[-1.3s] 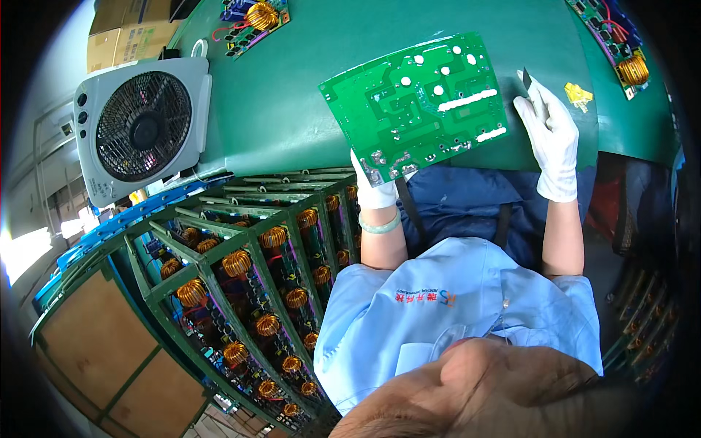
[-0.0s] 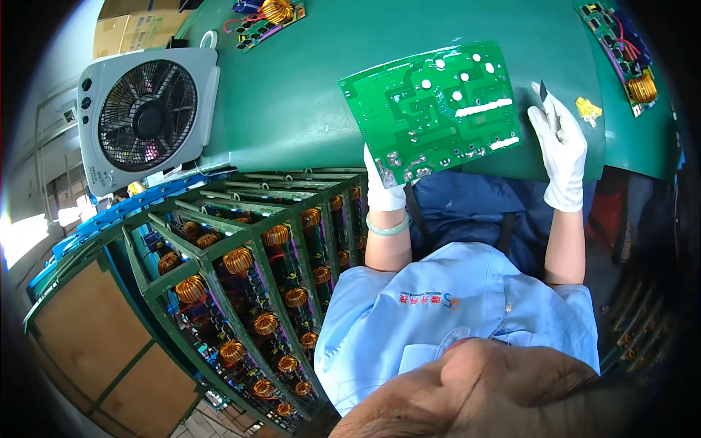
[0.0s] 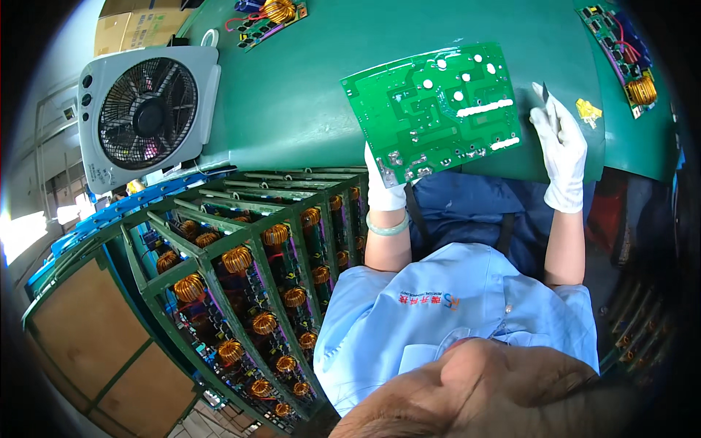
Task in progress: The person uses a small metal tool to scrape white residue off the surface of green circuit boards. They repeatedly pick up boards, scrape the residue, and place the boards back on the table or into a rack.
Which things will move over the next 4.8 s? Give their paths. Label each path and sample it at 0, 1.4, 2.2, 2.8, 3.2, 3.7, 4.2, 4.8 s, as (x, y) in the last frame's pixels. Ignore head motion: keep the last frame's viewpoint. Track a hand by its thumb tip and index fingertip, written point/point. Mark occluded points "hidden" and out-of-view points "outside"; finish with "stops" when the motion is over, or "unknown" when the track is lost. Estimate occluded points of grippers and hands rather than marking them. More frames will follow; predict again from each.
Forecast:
small flat metal scraper blade: (545, 94) (422, 160) (405, 179) (402, 177) (400, 176) (398, 175) (578, 117) (590, 120)
right hand: (535, 110)/(543, 88) (442, 179)/(446, 150) (429, 195)/(431, 162) (426, 191)/(429, 163) (425, 188)/(429, 164) (423, 191)/(428, 162) (579, 138)/(586, 127) (595, 135)/(598, 131)

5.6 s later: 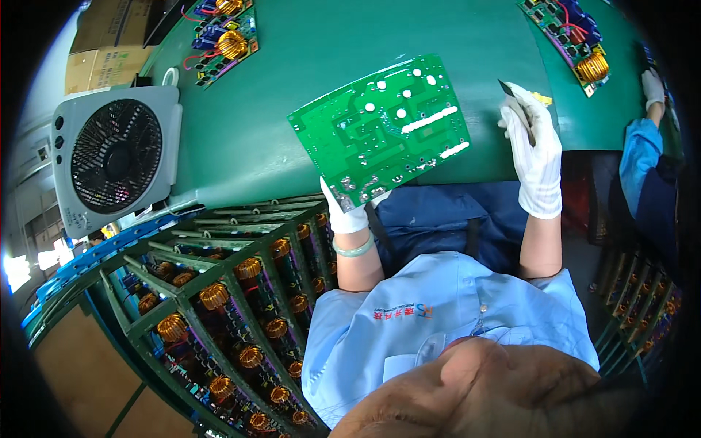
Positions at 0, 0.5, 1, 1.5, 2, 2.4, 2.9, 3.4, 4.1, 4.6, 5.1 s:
green circuit board with copper coil and blue capacitors: hidden hidden hidden hidden (345, 126) (208, 203) (121, 387) (146, 378) stops
green circuit board with copper coil and blue capacitors: (567, 41) (567, 41) (567, 41) (567, 41) (567, 41) (567, 41) (567, 41) (567, 41) (567, 41) (554, 25) (408, 112)
small flat metal scraper blade: (508, 91) (489, 108) (479, 116) (476, 114) (481, 105) (475, 101) hidden hidden hidden hidden hidden
right hand: (508, 115)/(513, 86) (473, 104)/(471, 74) (487, 112)/(475, 84) (484, 111)/(474, 85) (481, 102)/(474, 81) (470, 98)/(464, 80) (470, 88)/(465, 71) (472, 92)/(470, 78) (597, 77)/(595, 55) (574, 55)/(561, 20) (393, 117)/(381, 80)

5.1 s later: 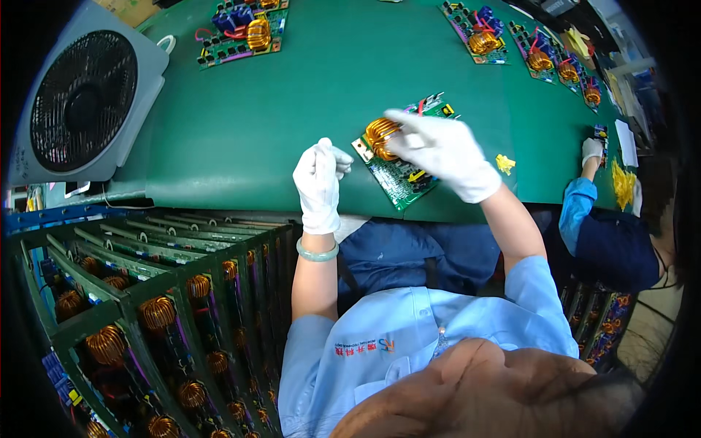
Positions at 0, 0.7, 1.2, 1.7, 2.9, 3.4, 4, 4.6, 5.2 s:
green circuit board with copper coil and blue capacitors: (410, 151) (410, 152) (405, 161) (415, 162) (405, 158) (405, 157) (408, 165) (417, 190) (420, 188)
small flat metal scraper blade: hidden (475, 156) hidden hidden (487, 207) (488, 208) (428, 104) hidden hidden
left hand: (319, 139)/(342, 159) (284, 156)/(298, 127) (362, 140)/(358, 128) (404, 136)/(405, 131) (382, 212)/(387, 198) (382, 209)/(392, 197) (387, 164)/(381, 117) (395, 175)/(375, 133) (392, 171)/(377, 134)
right hand: (401, 152)/(396, 118) (455, 155)/(458, 135) (435, 162)/(435, 138) (421, 153)/(415, 130) (467, 199)/(460, 192) (468, 200)/(462, 188) (417, 117)/(419, 113) (401, 150)/(411, 140) (391, 142)/(399, 137)

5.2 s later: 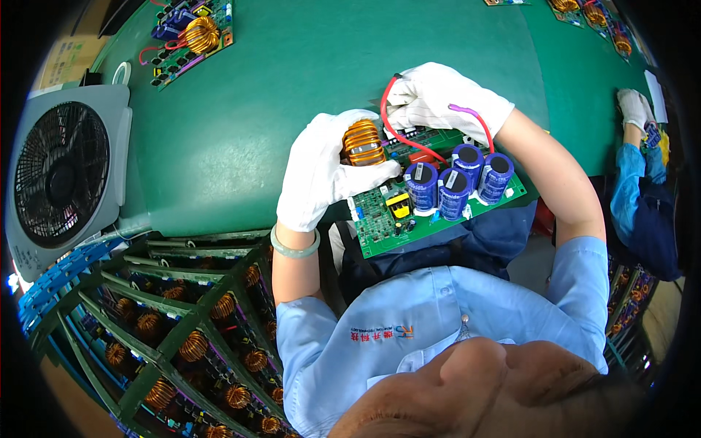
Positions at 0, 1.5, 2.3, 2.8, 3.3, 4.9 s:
green circuit board with copper coil and blue capacitors: (433, 184) (425, 183) (421, 187) (406, 179) (403, 165) (406, 148)
small flat metal scraper blade: hidden (437, 83) hidden hidden (465, 87) (513, 147)
left hand: (396, 168)/(371, 123) (385, 176)/(367, 123) (381, 181)/(360, 128) (369, 167)/(351, 119) (363, 146)/(347, 114) (269, 120)/(300, 109)
right hand: (391, 127)/(401, 116) (444, 111)/(458, 93) (453, 148)/(455, 133) (431, 131)/(432, 113) (469, 123)/(475, 115) (499, 134)/(499, 120)

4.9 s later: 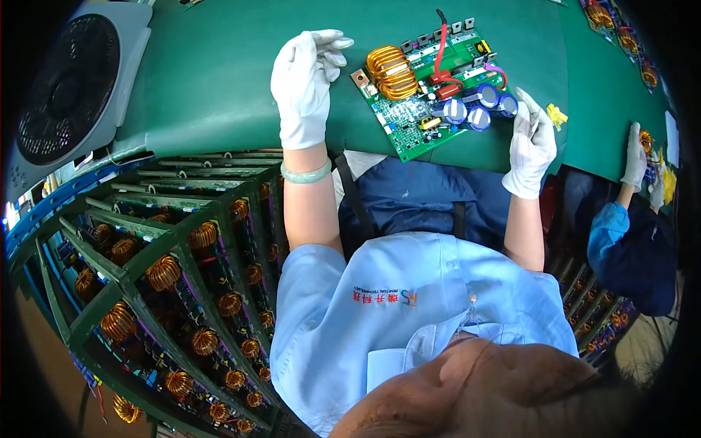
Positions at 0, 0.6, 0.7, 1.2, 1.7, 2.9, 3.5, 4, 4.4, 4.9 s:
green circuit board with copper coil and blue capacitors: (433, 90) (433, 90) (433, 90) (433, 90) (433, 90) (431, 92) (436, 91) (445, 91) (401, 42) (380, 47)
small flat metal scraper blade: (532, 123) (531, 124) (530, 124) (529, 126) (528, 126) (530, 136) (530, 135) (540, 135) (558, 125) (552, 127)
left hand: (300, 34)/(331, 34) (281, 43)/(317, 35) (281, 44)/(316, 36) (280, 43)/(316, 34) (283, 45)/(316, 34) (331, 42)/(355, 46) (381, 74)/(385, 54) (401, 95)/(410, 69) (350, 59)/(370, 42) (319, 88)/(335, 79)
right hand: (520, 107)/(522, 95) (521, 110)/(521, 95) (521, 110)/(521, 96) (515, 108)/(519, 98) (511, 107)/(519, 97) (516, 116)/(519, 105) (515, 112)/(519, 101) (527, 115)/(521, 102) (549, 108)/(523, 87) (538, 110)/(514, 91)

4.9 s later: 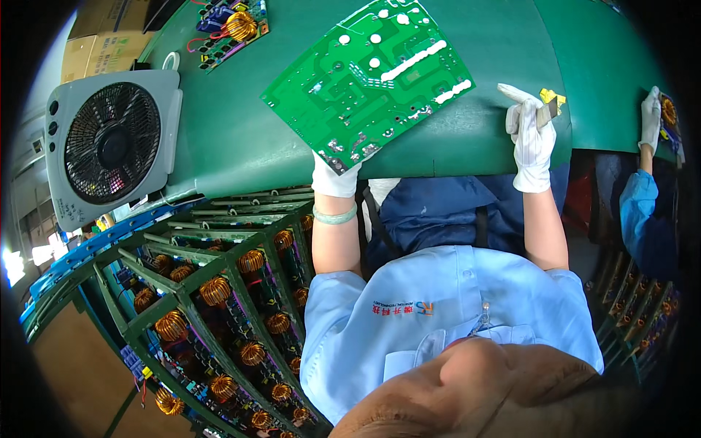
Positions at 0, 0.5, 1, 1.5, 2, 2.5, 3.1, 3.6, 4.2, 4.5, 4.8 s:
green circuit board with copper coil and blue capacitors: (372, 80) (368, 89) hidden hidden hidden hidden hidden hidden hidden hidden (353, 81)
small flat metal scraper blade: (547, 112) (543, 115) (540, 116) (536, 119) (544, 118) (547, 117) (547, 117) (535, 109) (380, 172) (384, 167) (413, 154)
left hand: (328, 127)/(342, 117) (355, 136)/(348, 114) unknown
right hand: (527, 99)/(503, 87) (522, 101)/(499, 89) (517, 102)/(498, 90) (515, 106)/(497, 92) (521, 103)/(503, 91) (525, 100)/(505, 85) (525, 99)/(505, 85) (518, 107)/(499, 90) (399, 186)/(397, 162) (403, 182)/(401, 157) (429, 169)/(424, 149)

